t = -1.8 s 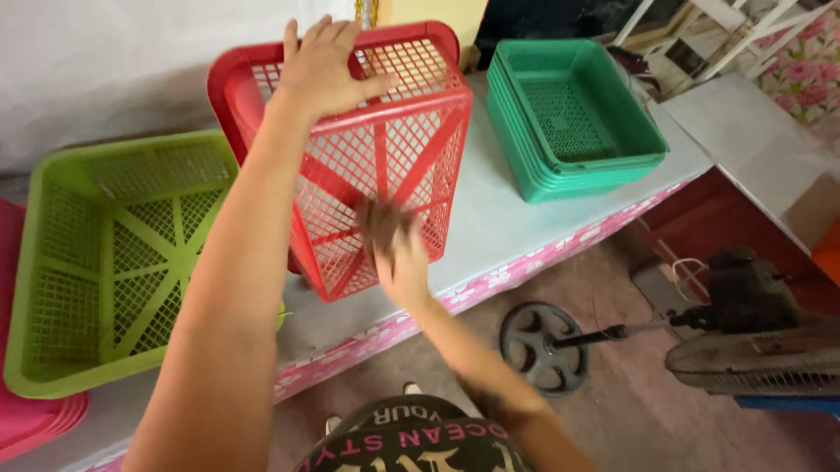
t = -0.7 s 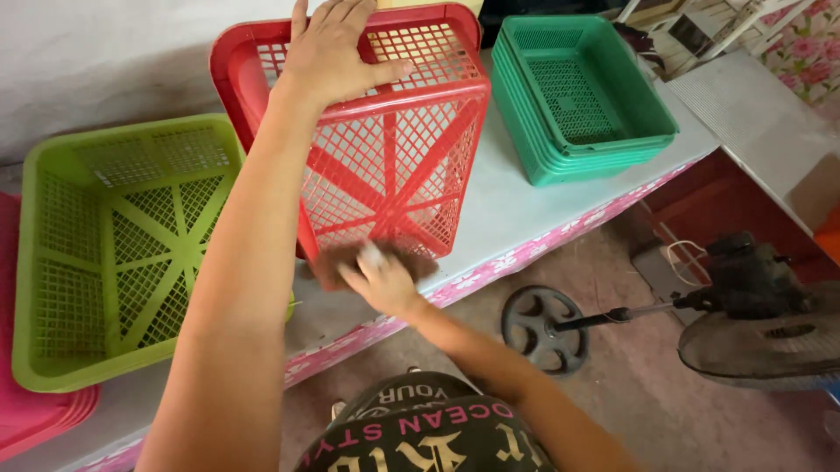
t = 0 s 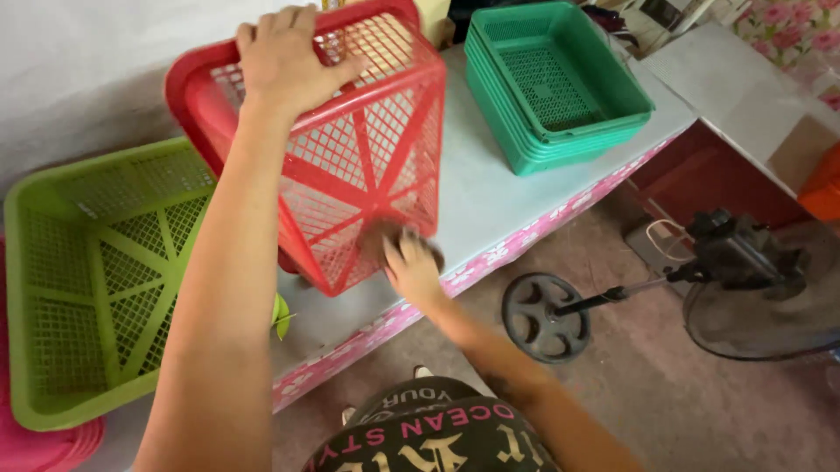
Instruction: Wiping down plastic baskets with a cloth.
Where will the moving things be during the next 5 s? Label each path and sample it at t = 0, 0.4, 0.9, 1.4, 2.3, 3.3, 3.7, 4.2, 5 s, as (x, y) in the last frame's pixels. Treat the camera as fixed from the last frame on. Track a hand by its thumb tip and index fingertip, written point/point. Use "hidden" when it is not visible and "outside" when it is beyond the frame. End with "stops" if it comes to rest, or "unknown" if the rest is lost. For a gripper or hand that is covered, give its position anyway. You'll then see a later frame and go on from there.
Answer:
red plastic basket: (328, 144) (340, 143) (393, 195) (361, 219) (401, 257) (423, 224) (429, 230) (353, 144) (392, 253)
brown cloth: (394, 243) (413, 303) (520, 211) (429, 301) (470, 315) (605, 299) (491, 274) (574, 219) (453, 163)
left hand: (368, 59)/(317, 5) outside/(223, 33) (280, 215)/(286, 220) (317, 245)/(279, 246) (345, 352)/(324, 352) (417, 338)/(426, 330) (478, 329)/(467, 300) (330, 182)/(321, 196) (310, 287)/(309, 303)
right hand: (388, 265)/(385, 237) (417, 285)/(417, 273) (506, 212)/(518, 199) (423, 306)/(426, 290) (468, 323)/(466, 259) (610, 287)/(639, 273) (454, 268)/(443, 240) (565, 238)/(587, 193) (448, 184)/(439, 162)

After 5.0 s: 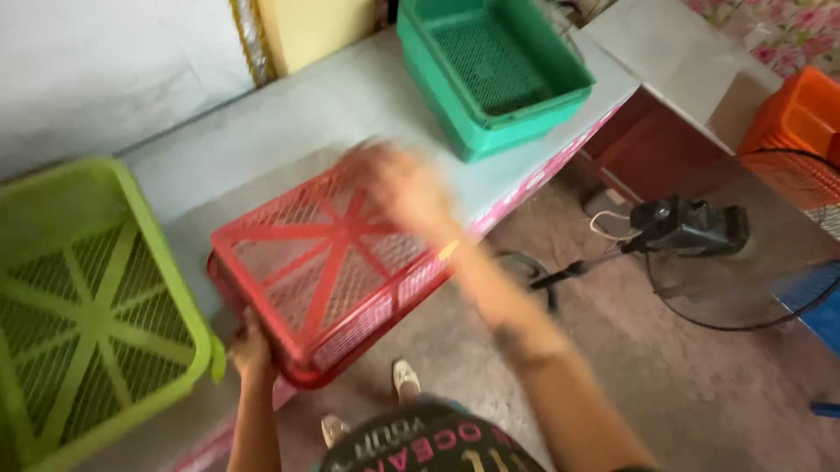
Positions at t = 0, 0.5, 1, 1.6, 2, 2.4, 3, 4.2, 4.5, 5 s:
red plastic basket: (335, 262) (332, 254) (338, 254) (326, 244) (326, 242) (322, 199) (361, 219) (405, 156) (398, 154) (357, 197)
brown cloth: (374, 170) (372, 206) (256, 230) (320, 301) (460, 198) (464, 220) (464, 237) (434, 265) (422, 269) (451, 108)
left hand: (244, 311)/(250, 325) (263, 292)/(230, 291) (263, 295)/(243, 296) (253, 279)/(228, 277) (254, 265)/(226, 269) (265, 285)/(223, 266) (300, 236)/(231, 206) (318, 270)/(299, 264) (281, 253)/(265, 262) (307, 196)/(278, 225)
right hand: (371, 193)/(359, 170) (355, 227)/(357, 227) (242, 256)/(219, 252) (307, 318)/(300, 313) (454, 194)/(469, 184) (470, 212)/(489, 197) (481, 210)/(490, 186) (397, 267)/(474, 214) (407, 278)/(445, 208) (425, 130)/(455, 90)

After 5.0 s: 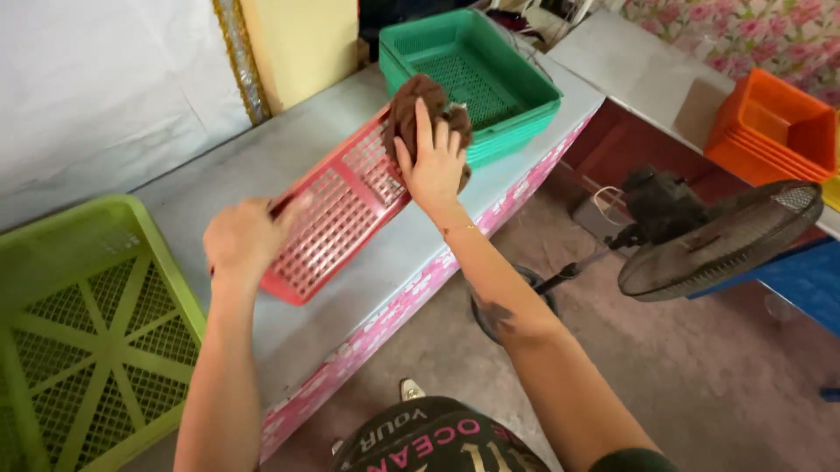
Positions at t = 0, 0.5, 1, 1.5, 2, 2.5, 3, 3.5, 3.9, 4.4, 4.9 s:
red plastic basket: (344, 199) (358, 208) (355, 205) (355, 218) (361, 205) (365, 159) (360, 199) (334, 218) (344, 257) (341, 235) (331, 240)
brown cloth: (423, 118) (308, 278) (465, 136) (409, 146) (472, 144) (223, 177) (503, 140) (426, 196) (387, 226) (364, 197) (321, 250)
left hand: (299, 198)/(274, 230) (311, 192)/(276, 216) (304, 195)/(272, 205) (316, 200)/(282, 210) (314, 197)/(278, 209) (147, 193)/(181, 161) (228, 213)/(237, 224) (185, 262)/(232, 261) (238, 320)/(256, 304) (272, 246)/(238, 234) (265, 247)/(237, 250)
right hand: (402, 139)/(425, 102) (265, 310)/(249, 302) (458, 150)/(464, 124) (423, 156)/(393, 136) (471, 136)/(475, 114) (228, 187)/(195, 162) (505, 134)/(505, 110) (420, 194)/(437, 171) (355, 239)/(367, 213) (354, 216)/(346, 199) (320, 260)/(312, 256)

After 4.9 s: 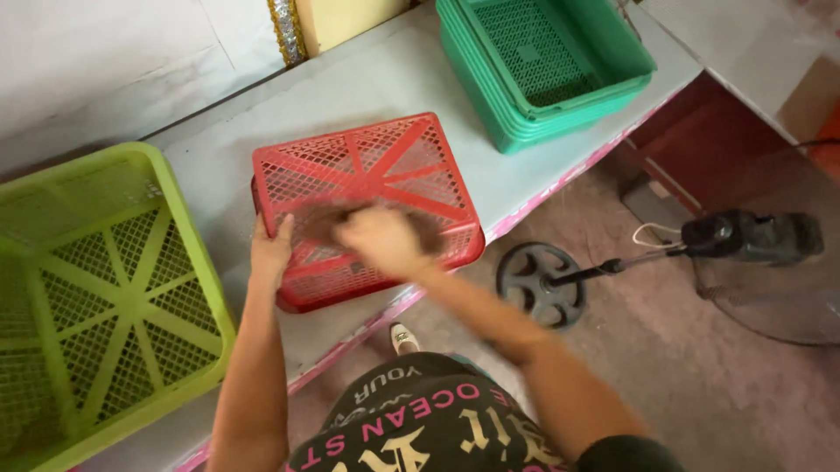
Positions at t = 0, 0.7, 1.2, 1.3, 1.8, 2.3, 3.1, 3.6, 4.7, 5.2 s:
red plastic basket: (365, 207) (357, 233) (358, 243) (361, 244) (363, 233) (349, 235) (352, 224) (322, 98) (373, 225) (387, 217)
brown cloth: (354, 226) (350, 246) (274, 165) (260, 213) (428, 157) (337, 272) (477, 223) (480, 173) (495, 127) (343, 247)
left hand: (295, 211)/(266, 208) (276, 264)/(258, 255) (340, 258)/(299, 233) (354, 275)/(326, 246) (375, 250)/(324, 226) (278, 240)/(254, 225) (286, 280)/(263, 273) (278, 179)/(276, 170) (272, 245)/(264, 287) (261, 249)/(252, 282)
right hand: (352, 236)/(344, 231) (332, 255)/(327, 249) (280, 188)/(279, 177) (246, 232)/(237, 214) (433, 174)/(432, 159) (351, 292)/(346, 285) (470, 206)/(498, 195) (478, 145)/(492, 132) (489, 145)/(493, 127) (364, 266)/(371, 266)

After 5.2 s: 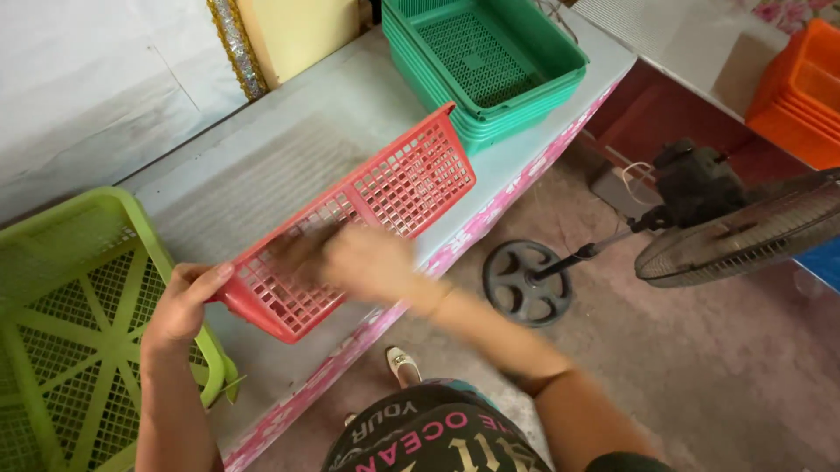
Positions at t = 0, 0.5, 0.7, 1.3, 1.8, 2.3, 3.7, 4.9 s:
red plastic basket: (352, 223) (352, 218) (334, 193) (357, 171) (320, 250) (356, 221) (350, 227) (351, 244)
brown cloth: (312, 256) (443, 211) (473, 183) (325, 145) (381, 95) (286, 242) (504, 140) (283, 281)
left hand: (231, 267)/(227, 301) (421, 135)/(381, 123) (424, 85)/(390, 116) (225, 189)/(234, 239) (184, 286)/(198, 318) (242, 292)/(265, 331) (381, 333)/(381, 335) (286, 307)/(275, 293)
right hand: (335, 272)/(341, 271) (461, 176)/(453, 182) (485, 154)/(489, 152) (329, 179)/(317, 153) (405, 69)/(389, 59) (246, 287)/(264, 262) (526, 102)/(508, 111) (292, 291)/(290, 287)

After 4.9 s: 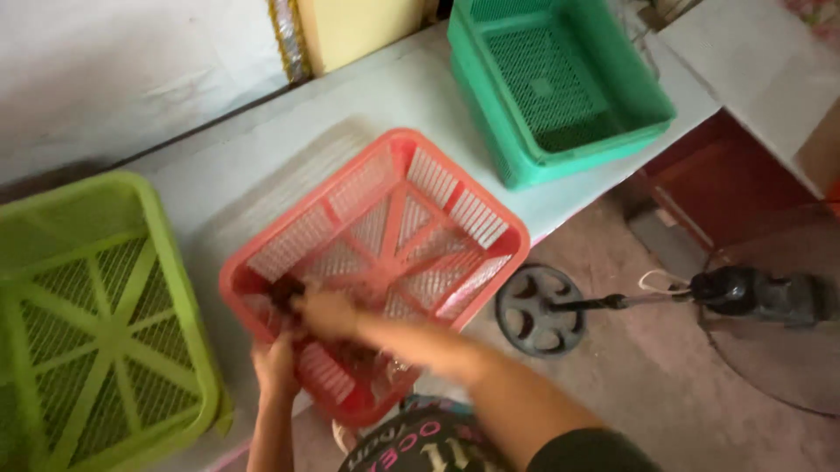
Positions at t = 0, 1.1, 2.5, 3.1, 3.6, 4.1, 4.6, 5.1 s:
red plastic basket: (374, 273) (333, 236) (338, 279) (341, 282) (329, 231) (415, 294) (379, 300) (365, 311)
brown cloth: (295, 299) (306, 351) (228, 271) (468, 199) (462, 232) (564, 247) (503, 221) (411, 237)
left hand: (296, 336)/(285, 317) (280, 356)/(283, 370) (185, 299)/(94, 269) (192, 311)/(192, 289) (157, 286)/(163, 296) (330, 433)/(336, 440) (312, 410)/(302, 395) (343, 363)/(334, 348)
right hand: (303, 312)/(302, 306) (336, 353)/(330, 347) (222, 289)/(196, 275) (468, 177)/(498, 150) (473, 211)/(489, 198) (542, 246)/(536, 241) (502, 211)/(511, 192) (392, 257)/(396, 237)

